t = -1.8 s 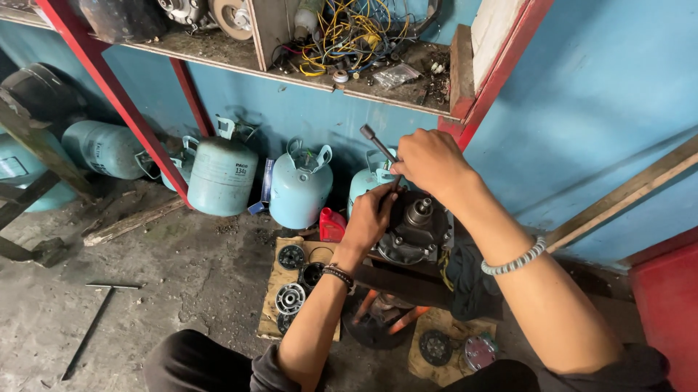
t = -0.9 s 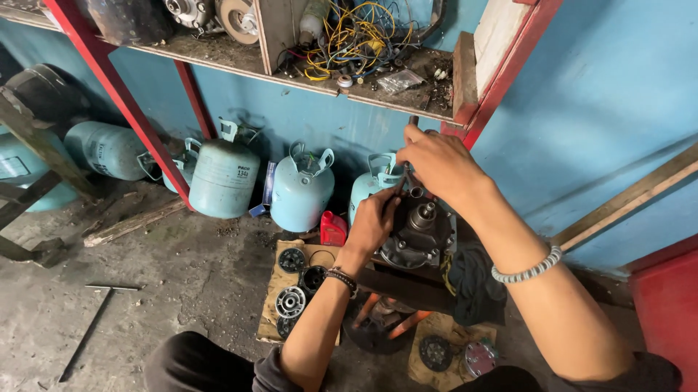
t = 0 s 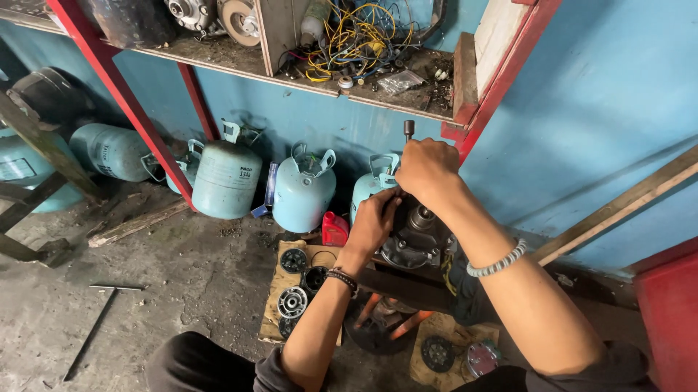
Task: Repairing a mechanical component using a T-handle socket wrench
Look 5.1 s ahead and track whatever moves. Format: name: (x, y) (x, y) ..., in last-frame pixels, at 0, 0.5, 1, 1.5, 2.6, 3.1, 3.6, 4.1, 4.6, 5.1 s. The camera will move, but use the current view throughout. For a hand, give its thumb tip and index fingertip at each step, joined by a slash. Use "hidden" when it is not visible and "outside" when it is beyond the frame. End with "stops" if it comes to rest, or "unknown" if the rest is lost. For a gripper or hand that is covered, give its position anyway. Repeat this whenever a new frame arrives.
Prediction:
right hand: (403, 169)/(418, 159) (419, 168)/(402, 155) (418, 175)/(405, 166) (402, 177)/(430, 192) (403, 185)/(417, 174) (402, 170)/(421, 160) (411, 170)/(425, 164) (422, 173)/(407, 163) (401, 180)/(420, 181) (400, 170)/(422, 189)

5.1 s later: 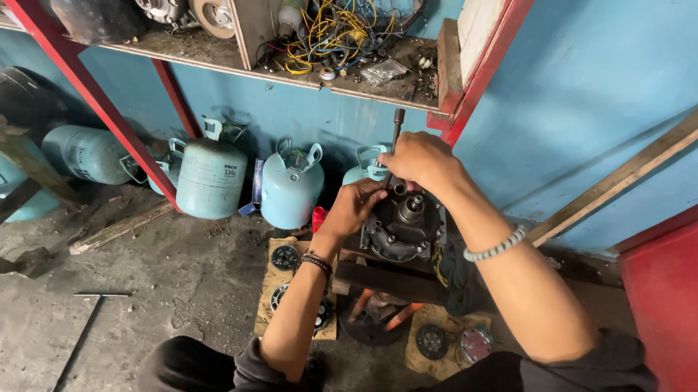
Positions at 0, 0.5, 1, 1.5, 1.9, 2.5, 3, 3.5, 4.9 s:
three-way metal socket wrench: (395, 156) (390, 151) (408, 150) (429, 152) (439, 161) (434, 161) (445, 167) stops
left hand: (386, 195)/(389, 190) (384, 185)/(391, 185) (398, 180)/(406, 177) (416, 180)/(422, 180) (427, 189)/(429, 191) (433, 183)/(440, 182) (449, 186)/(443, 190) (440, 190)/(439, 191) (438, 197)/(437, 196)
right hand: (384, 161)/(406, 180) (397, 158)/(390, 146) (411, 159)/(411, 151) (430, 160)/(434, 152) (442, 171)/(440, 163) (439, 166)/(445, 164) (466, 163)/(442, 133) (443, 164)/(452, 174) (454, 161)/(439, 150)

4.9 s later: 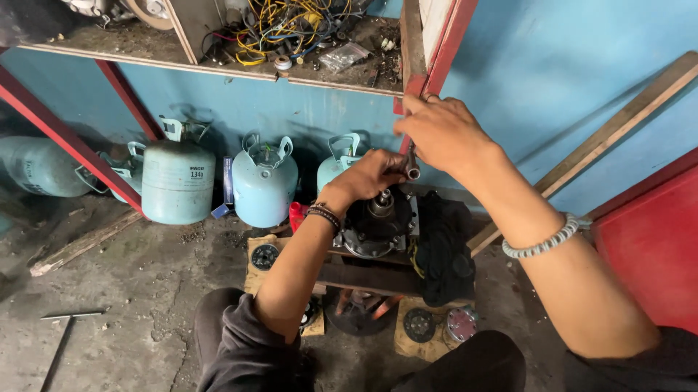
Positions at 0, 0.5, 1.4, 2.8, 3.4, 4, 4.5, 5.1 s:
three-way metal socket wrench: (412, 148) (398, 141) (426, 153) (414, 140) (405, 146) (398, 145) (409, 145) (411, 147)
left hand: (407, 181)/(407, 180) (408, 182)/(407, 180) (403, 178)/(407, 162) (387, 179)/(401, 171) (390, 182)/(401, 173) stops
right hand: (420, 143)/(405, 133) (394, 158)/(412, 158) (424, 160)/(438, 167) (416, 155)/(415, 139) (407, 158)/(405, 151) (399, 154)/(404, 117) (409, 143)/(421, 110) (406, 163)/(416, 149)

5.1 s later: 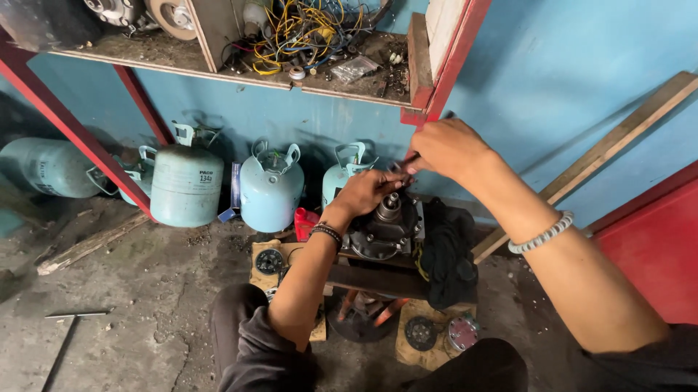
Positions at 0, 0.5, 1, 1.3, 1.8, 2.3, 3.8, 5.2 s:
three-way metal socket wrench: (417, 154) (414, 152) (413, 158) (408, 151) (412, 151) (412, 157) (470, 222) (446, 197)
left hand: (399, 186)/(405, 183) (400, 188)/(407, 182) (400, 187)/(405, 182) (399, 185)/(406, 182) (398, 187)/(405, 182) (399, 189)/(403, 184) (352, 191)/(370, 177) (370, 195)/(369, 185)
right hand: (412, 168)/(422, 155) (412, 152)/(421, 163) (416, 162)/(418, 149) (408, 160)/(422, 155) (404, 155)/(414, 164) (411, 157)/(409, 150) (459, 213)/(461, 229) (436, 191)/(436, 204)

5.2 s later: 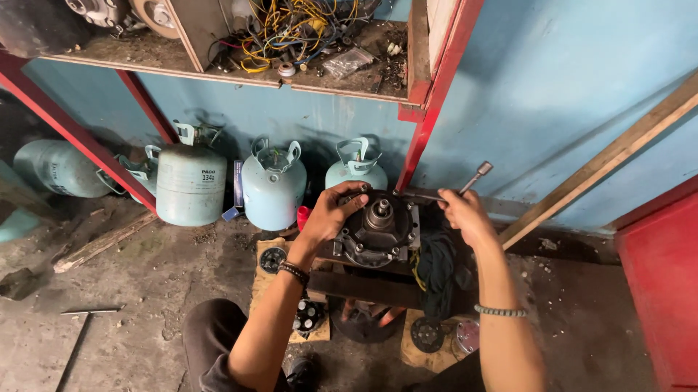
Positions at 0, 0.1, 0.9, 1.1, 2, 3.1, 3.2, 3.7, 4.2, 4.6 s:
three-way metal socket wrench: (454, 197) (461, 197) (449, 199) (459, 197) (378, 162) (379, 151) (378, 152) (379, 155) (379, 149) (373, 157)
right hand: (443, 190)/(442, 205) (448, 188)/(447, 204) (434, 192)/(434, 207) (443, 188)/(443, 204) (370, 172)/(379, 167) (372, 161)/(385, 137) (372, 157)/(385, 123) (379, 145)/(370, 154) (375, 156)/(393, 157) (384, 161)/(374, 149)

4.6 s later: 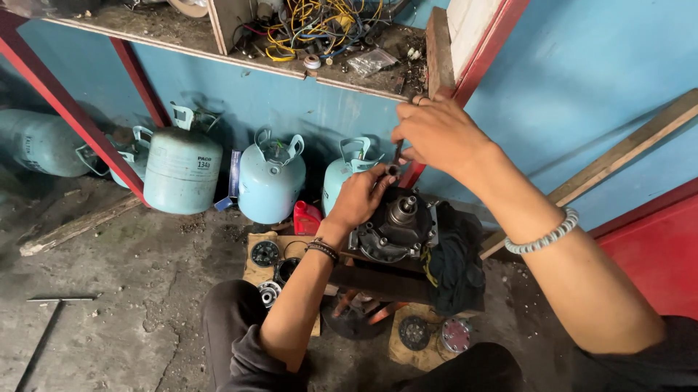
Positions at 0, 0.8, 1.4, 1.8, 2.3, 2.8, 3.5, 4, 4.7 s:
three-way metal socket wrench: (399, 148) (394, 153) (406, 150) (406, 143) (401, 147) (386, 144) (372, 148) (378, 170) (398, 172)
left hand: (391, 177)/(390, 180) (396, 188)/(392, 178) (396, 200)/(390, 184) (397, 200)/(389, 185) (371, 179)/(383, 181) (383, 209)/(386, 186) (358, 211)/(375, 191) (366, 213)/(370, 182) (368, 213)/(378, 184)
right hand: (409, 153)/(400, 141) (398, 165)/(405, 164) (407, 161)/(420, 164) (410, 157)/(414, 168) (404, 164)/(409, 175) (382, 146)/(398, 156) (370, 152)/(387, 159) (371, 182)/(385, 171) (375, 177)/(396, 166)

